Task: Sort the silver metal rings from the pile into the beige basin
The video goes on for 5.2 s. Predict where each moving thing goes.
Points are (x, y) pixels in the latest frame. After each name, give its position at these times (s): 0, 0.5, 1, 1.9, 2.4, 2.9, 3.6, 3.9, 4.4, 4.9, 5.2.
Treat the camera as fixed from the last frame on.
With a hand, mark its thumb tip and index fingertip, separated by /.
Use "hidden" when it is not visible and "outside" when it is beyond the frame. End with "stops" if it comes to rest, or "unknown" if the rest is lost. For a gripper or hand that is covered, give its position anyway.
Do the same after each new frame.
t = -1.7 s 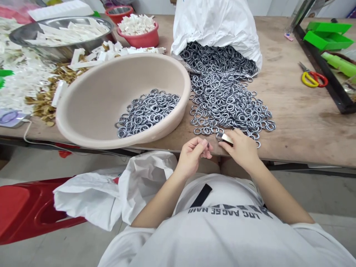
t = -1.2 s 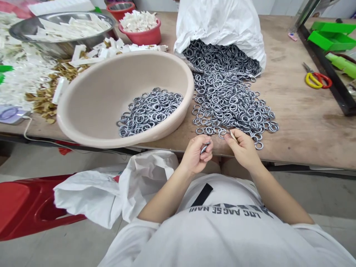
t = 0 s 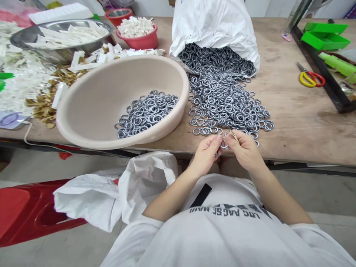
small white-handled trimming knife: (234, 136) (226, 135) (220, 147) (235, 134) (226, 142) (228, 142) (230, 132) (221, 132) (224, 146) (234, 139) (227, 142)
handful of silver rings: (216, 154) (214, 155) (213, 154) (206, 148) (216, 157) (213, 156) (215, 171) (201, 154) (194, 145) (214, 150) (216, 158)
silver ring: (224, 142) (218, 143) (216, 141) hidden hidden hidden hidden hidden hidden hidden hidden
silver ring: hidden hidden (227, 135) (225, 134) (218, 141) (217, 141) (226, 153) (204, 144) hidden hidden hidden
left hand: (223, 135)/(224, 146) (219, 135)/(217, 149) (217, 134)/(215, 146) (209, 138)/(208, 139) (220, 139)/(222, 149) (218, 136)/(218, 150) (225, 146)/(220, 162) (208, 139)/(213, 141) (195, 133)/(196, 138) (226, 145)/(224, 150) (220, 139)/(222, 149)
right hand: (226, 137)/(226, 147) (224, 140)/(224, 143) (217, 150)/(224, 156) (229, 134)/(229, 136) (220, 146)/(220, 140) (225, 148)/(223, 146) (229, 137)/(230, 144) (221, 135)/(222, 132) (222, 147)/(225, 145) (225, 140)/(223, 142) (218, 145)/(219, 141)

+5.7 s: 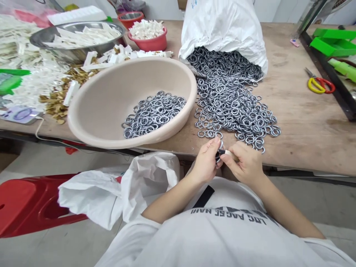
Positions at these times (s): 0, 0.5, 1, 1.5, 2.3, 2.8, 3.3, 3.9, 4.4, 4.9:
small white-handled trimming knife: (224, 152) (225, 152) (220, 138) (243, 137) (235, 141) (226, 147) (233, 137) (217, 133) (231, 141) (237, 142)
handful of silver rings: (217, 157) (218, 158) (192, 146) (218, 152) (223, 157) (217, 158) (215, 165) (187, 152) (207, 144) (216, 151)
silver ring: (221, 145) (222, 145) (194, 134) hidden hidden hidden hidden hidden hidden hidden
silver ring: hidden hidden hidden (231, 142) (227, 141) (222, 140) (224, 149) hidden hidden hidden
silver ring: hidden hidden hidden hidden hidden hidden hidden hidden (219, 137) (225, 142)
left hand: (222, 136)/(221, 148) (224, 139)/(222, 152) (191, 130)/(197, 132) (224, 138)/(222, 142) (229, 138)/(228, 153) (221, 133)/(220, 153) (225, 141)/(219, 161) (189, 137)/(191, 141) (219, 135)/(220, 138) (226, 139)/(225, 147)
right hand: (222, 156)/(229, 160) (225, 150)/(233, 158) (219, 139)/(220, 139) (234, 136)/(231, 140) (226, 144)/(225, 141) (225, 151)/(229, 156) (234, 139)/(239, 150) (213, 134)/(215, 135) (220, 142)/(220, 144) (224, 147)/(225, 139)

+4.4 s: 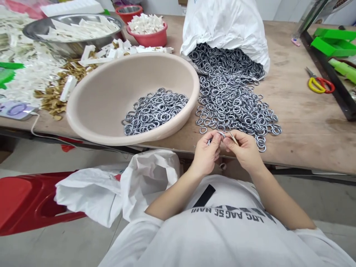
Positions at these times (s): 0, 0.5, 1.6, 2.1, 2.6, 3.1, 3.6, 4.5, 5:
small white-handled trimming knife: (234, 139) (240, 140) (233, 151) (233, 137) (229, 140) (233, 144) (229, 148) (231, 150) (236, 149)
handful of silver rings: (210, 142) (219, 148) (226, 155) (208, 160) (208, 148) (215, 152) (214, 155) (219, 155) (223, 156)
silver ring: (222, 135) (227, 140) (231, 144) (213, 149) hidden hidden hidden hidden hidden
silver ring: hidden hidden hidden (218, 135) (218, 138) (224, 140) (220, 146) (228, 146) (232, 146)
left hand: (222, 133)/(222, 136) (229, 136)/(227, 144) (233, 137)/(228, 148) (215, 144)/(213, 156) (212, 135)/(215, 135) (225, 141)/(224, 146) (221, 136)/(219, 150) (230, 139)/(226, 149) (235, 140)/(228, 150)
right hand: (222, 140)/(222, 141) (227, 145)/(227, 137) (230, 153)/(240, 161) (227, 138)/(230, 136) (220, 142)/(220, 144) (223, 149)/(222, 138) (225, 151)/(230, 154) (227, 153)/(241, 163) (230, 151)/(243, 161)

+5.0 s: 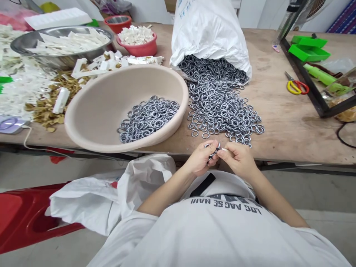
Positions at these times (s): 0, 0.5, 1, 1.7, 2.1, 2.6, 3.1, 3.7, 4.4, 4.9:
small white-handled trimming knife: (222, 149) (209, 137) (224, 133) (228, 145) (223, 151) (221, 155) (221, 137) (222, 137) (218, 134) (220, 137)
handful of silver rings: (211, 156) (129, 109) hidden hidden hidden hidden hidden hidden hidden hidden
silver ring: hidden hidden (214, 133) (215, 143) (216, 148) (219, 151) (209, 141) (208, 138) (199, 135) hidden
left hand: (220, 141)/(216, 150) (143, 103)/(140, 91) (185, 125)/(187, 118) (214, 139)/(216, 144) (216, 140)/(216, 149) (218, 144)/(218, 155) (208, 135)/(209, 142) (209, 135)/(211, 139) (197, 133)/(201, 132) (200, 134)/(202, 134)
right hand: (217, 151)/(229, 159) (205, 141)/(207, 134) (215, 131)/(214, 134) (217, 146)/(219, 147) (223, 152)/(227, 158) (220, 157)/(230, 164) (219, 140)/(222, 145) (220, 138)/(222, 144) (218, 136)/(216, 132) (214, 137)/(213, 138)

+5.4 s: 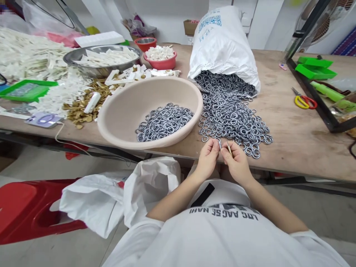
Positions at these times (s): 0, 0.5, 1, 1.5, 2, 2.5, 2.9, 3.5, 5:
small white-handled trimming knife: (230, 150) (242, 152) (227, 154) (242, 142) (230, 140) (239, 142) (225, 153) (205, 141) (235, 144)
handful of silver rings: hidden hidden hidden hidden (207, 150) (223, 159) (217, 159) (191, 161) (220, 161)
silver ring: (220, 145) (230, 155) (225, 148) (227, 158) hidden hidden hidden hidden hidden
silver ring: hidden hidden hidden hidden (224, 145) (228, 150) (222, 148) (194, 151) hidden
left hand: (219, 141)/(220, 148) (231, 146)/(231, 156) (225, 139)/(225, 152) (228, 147)/(225, 161) (210, 139)/(213, 141) (227, 144)/(225, 156) (221, 143)/(220, 155) (195, 149)/(199, 146) (222, 144)/(221, 155)
right hand: (222, 149)/(221, 149) (233, 150)/(232, 151) (226, 156)/(230, 161) (240, 141)/(240, 150) (226, 141)/(225, 143) (231, 143)/(229, 145) (224, 156)/(229, 161) (209, 142)/(208, 141) (228, 144)/(225, 146)

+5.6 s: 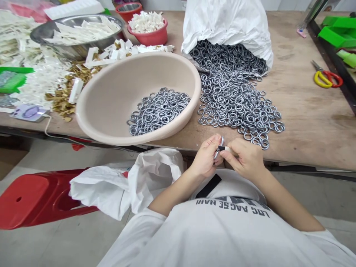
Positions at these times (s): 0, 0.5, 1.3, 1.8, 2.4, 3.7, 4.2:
small white-handled trimming knife: (224, 148) (220, 126) (222, 122) (237, 134) (230, 133) (227, 146) (225, 148)
handful of silver rings: (216, 154) (197, 153) (200, 144) (220, 150) (216, 160) (216, 156) (216, 156)
silver ring: (221, 142) (201, 142) hidden hidden hidden hidden hidden
silver ring: hidden hidden (214, 121) (227, 133) (225, 146) (220, 140) (220, 143)
left hand: (220, 133)/(220, 146) (203, 136)/(200, 147) (205, 127)/(204, 130) (225, 130)/(224, 142) (226, 138)/(222, 150) (221, 134)/(220, 144) (220, 135)/(221, 145)
right hand: (221, 153)/(230, 157) (215, 131)/(220, 125) (218, 123)/(220, 123) (227, 135)/(227, 131) (229, 134)/(233, 143) (219, 149)/(222, 148) (222, 151)/(230, 156)

